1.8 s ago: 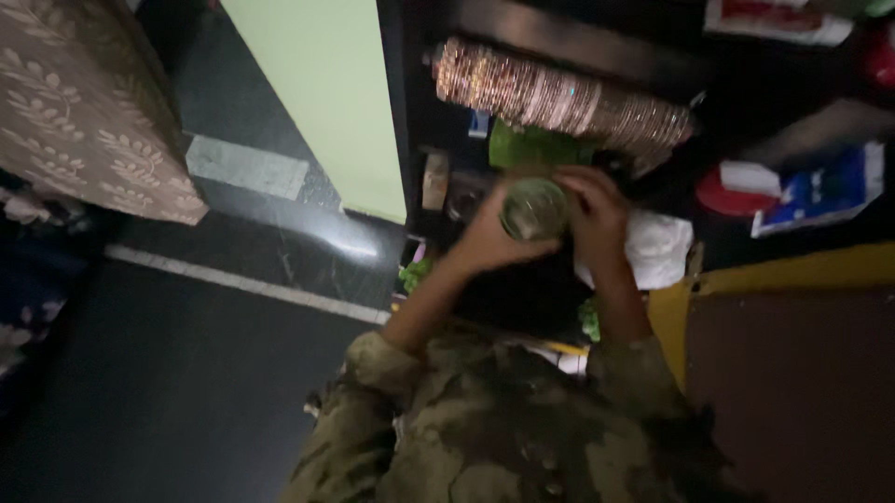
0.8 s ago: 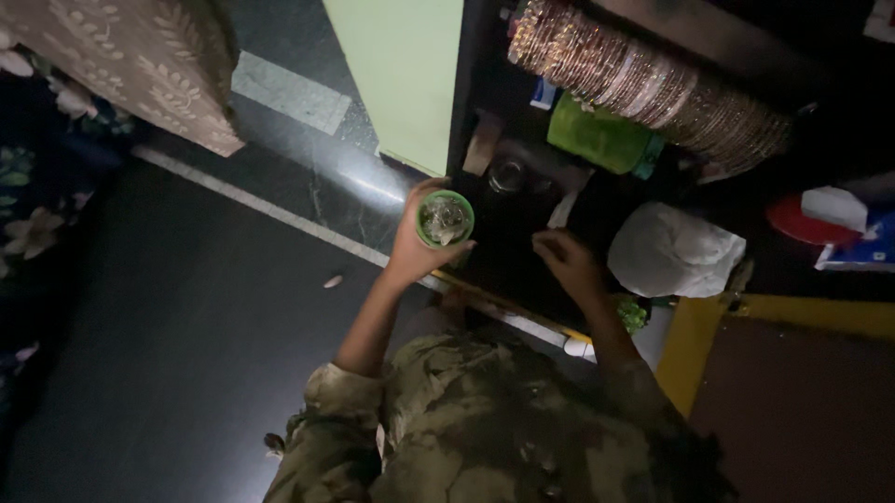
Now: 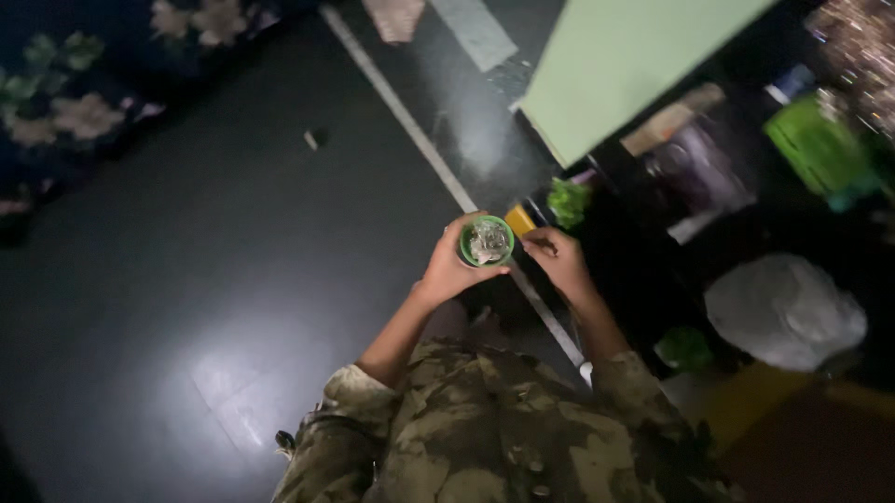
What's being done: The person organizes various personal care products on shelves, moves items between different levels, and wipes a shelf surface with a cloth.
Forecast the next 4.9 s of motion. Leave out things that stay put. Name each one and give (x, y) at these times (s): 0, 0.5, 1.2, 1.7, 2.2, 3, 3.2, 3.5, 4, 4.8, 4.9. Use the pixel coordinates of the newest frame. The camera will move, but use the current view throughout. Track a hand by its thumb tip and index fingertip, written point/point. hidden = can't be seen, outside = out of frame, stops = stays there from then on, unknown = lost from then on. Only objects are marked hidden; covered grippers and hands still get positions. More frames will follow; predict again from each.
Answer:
small green container: (485, 242) (307, 251) (215, 170) (215, 67) (177, 33) outside outside outside outside outside outside
round beige lid: (310, 140) (310, 140) (310, 140) (310, 140) (310, 140) outside outside outside outside outside (378, 1)
left hand: (505, 270)/(482, 215) (335, 271)/(293, 223) (240, 187)/(200, 147) (236, 83)/(203, 51) (194, 36)/(159, 16) outside outside outside outside (355, 3)/outside (380, 16)/outside
right hand: (525, 246)/(526, 238) (385, 232)/(383, 222) (306, 158)/(305, 151) (294, 76)/(294, 70) (255, 45)/(254, 39) outside outside outside outside outside (357, 2)/outside

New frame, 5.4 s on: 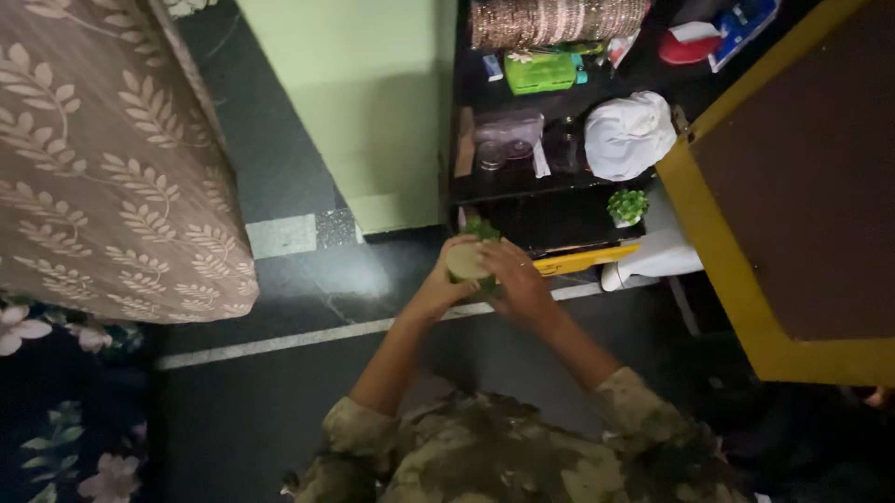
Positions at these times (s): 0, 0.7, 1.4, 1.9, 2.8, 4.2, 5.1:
small green container: (473, 271) (511, 172) (478, 106) (468, 87) hidden (464, 88) (464, 88)
round beige lid: (467, 261) (507, 180) (468, 114) (460, 93) hidden (463, 83) (463, 83)
left hand: (478, 281)/(473, 239) (492, 156)/(508, 158) (484, 129)/(483, 124) (490, 126)/(476, 115) outside outside (546, 125)/(548, 97)
right hand: (479, 294)/(479, 259) (518, 191)/(518, 168) (493, 127)/(488, 109) (491, 100)/(480, 74) outside outside (611, 114)/(616, 106)

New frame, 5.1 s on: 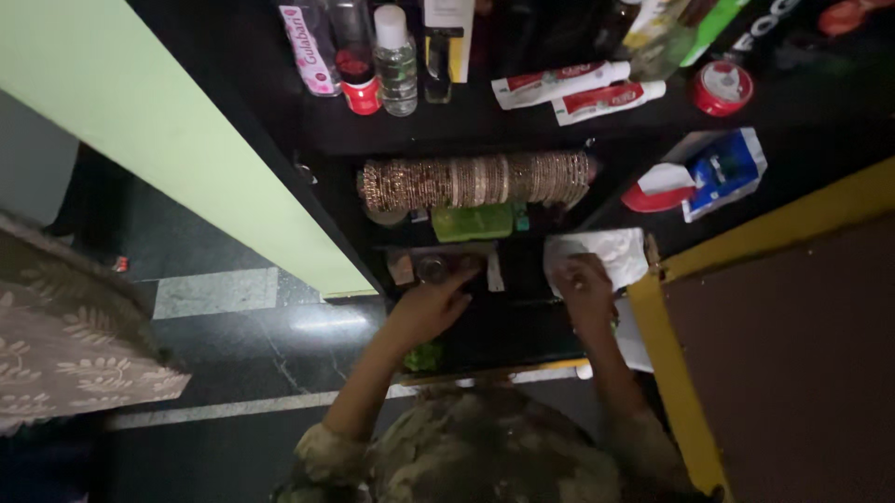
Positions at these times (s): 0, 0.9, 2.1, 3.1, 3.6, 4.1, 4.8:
left hand: (470, 298)/(475, 263) (454, 287)/(450, 238) (503, 473)/(499, 447) (455, 450)/(455, 430) (445, 427)/(446, 403) (445, 428)/(449, 403) (441, 412)/(433, 398)
right hand: (559, 269)/(564, 260) (501, 333)/(497, 319) (552, 409)/(550, 410) (477, 301)/(465, 279) (477, 291)/(469, 281) (481, 290)/(470, 282) (524, 371)/(509, 359)

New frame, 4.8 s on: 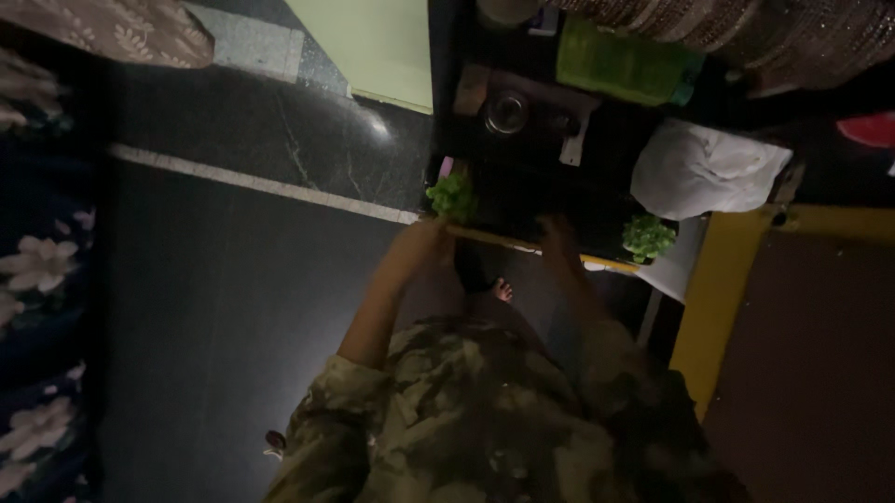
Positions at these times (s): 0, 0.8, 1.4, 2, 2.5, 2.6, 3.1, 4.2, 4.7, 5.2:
yellow-framed brown cabinet door: (797, 356) (797, 356) (802, 382) (800, 293) (886, 167) (887, 147) outside (860, 162) (853, 292) (864, 317)
left hand: (452, 239)/(449, 223) (456, 282)/(456, 265) (490, 386)/(504, 359) (586, 436)/(604, 388) outside/(572, 440) (547, 502)/(562, 437) (512, 449)/(529, 405) (538, 388)/(549, 351) outside/(632, 471) (548, 481)/(605, 435)
right hand: (549, 232)/(539, 215) (590, 443)/(598, 437) (602, 450)/(617, 441) (497, 357)/(503, 334) (475, 335)/(484, 310) (476, 331)/(486, 307) (470, 319)/(486, 288) (471, 342)/(476, 284) (559, 502)/(607, 443) (592, 381)/(610, 368)

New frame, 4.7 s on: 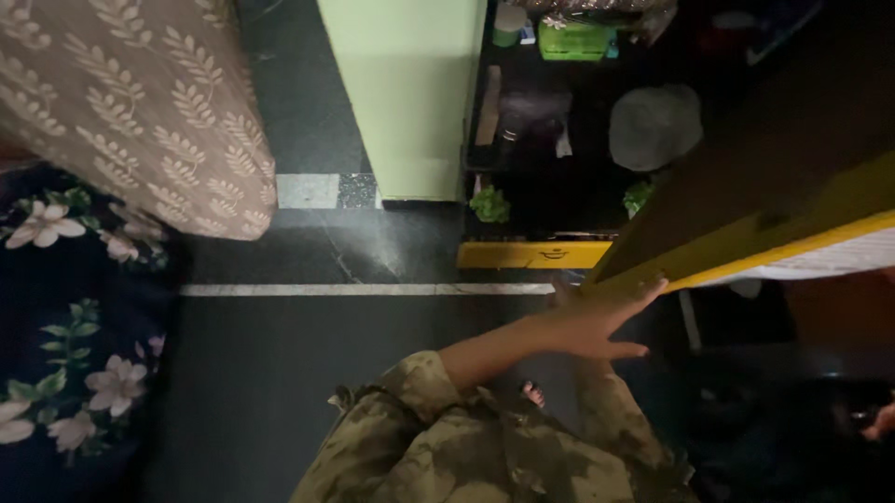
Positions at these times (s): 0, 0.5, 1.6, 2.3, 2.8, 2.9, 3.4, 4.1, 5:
yellow-framed brown cabinet door: (762, 182) (796, 220) (781, 253) stops
left hand: (647, 354)/(666, 275) (618, 344)/(640, 275) (568, 309)/(577, 258) (486, 323)/(487, 282) (490, 337)/(489, 325) (492, 359)/(492, 347) (488, 481)/(481, 448) outside outside
right hand: (634, 357)/(647, 295) (630, 343)/(640, 328) (645, 329)/(649, 337) (520, 334)/(520, 313) (474, 459)/(462, 455) (496, 467)/(481, 453) (536, 500)/(536, 472) outside outside

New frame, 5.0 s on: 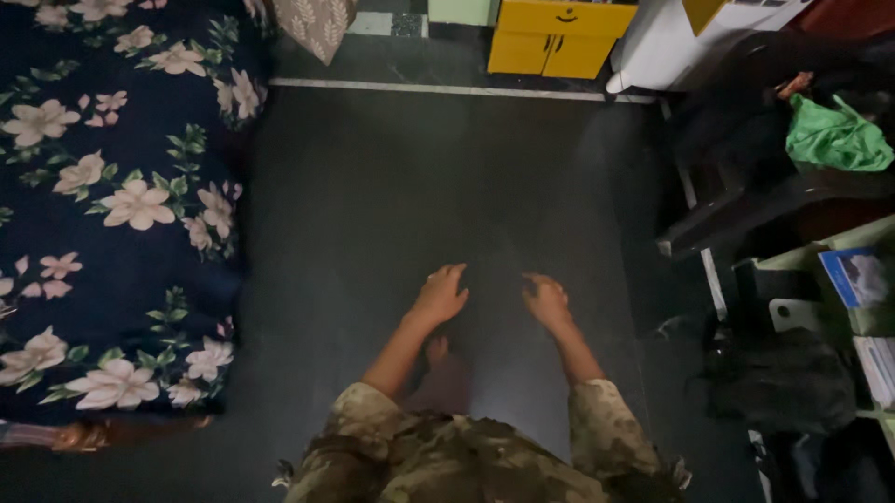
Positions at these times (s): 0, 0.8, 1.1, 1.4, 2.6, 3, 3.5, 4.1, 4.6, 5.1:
left hand: (466, 291)/(461, 263) (437, 387)/(428, 356) (424, 413)/(416, 379) (421, 428)/(413, 393) (433, 432)/(422, 398) (431, 423)/(422, 389) (428, 406)/(420, 369) (419, 387)/(412, 348) (420, 382)/(413, 339) (420, 375)/(411, 330)
right hand: (524, 293)/(527, 275) (506, 382)/(505, 359) (499, 400)/(499, 377) (495, 415)/(495, 391) (498, 423)/(496, 402) (491, 421)/(488, 402) (468, 397)/(469, 378) (475, 391)/(480, 353) (476, 380)/(490, 340) (476, 370)/(492, 330)

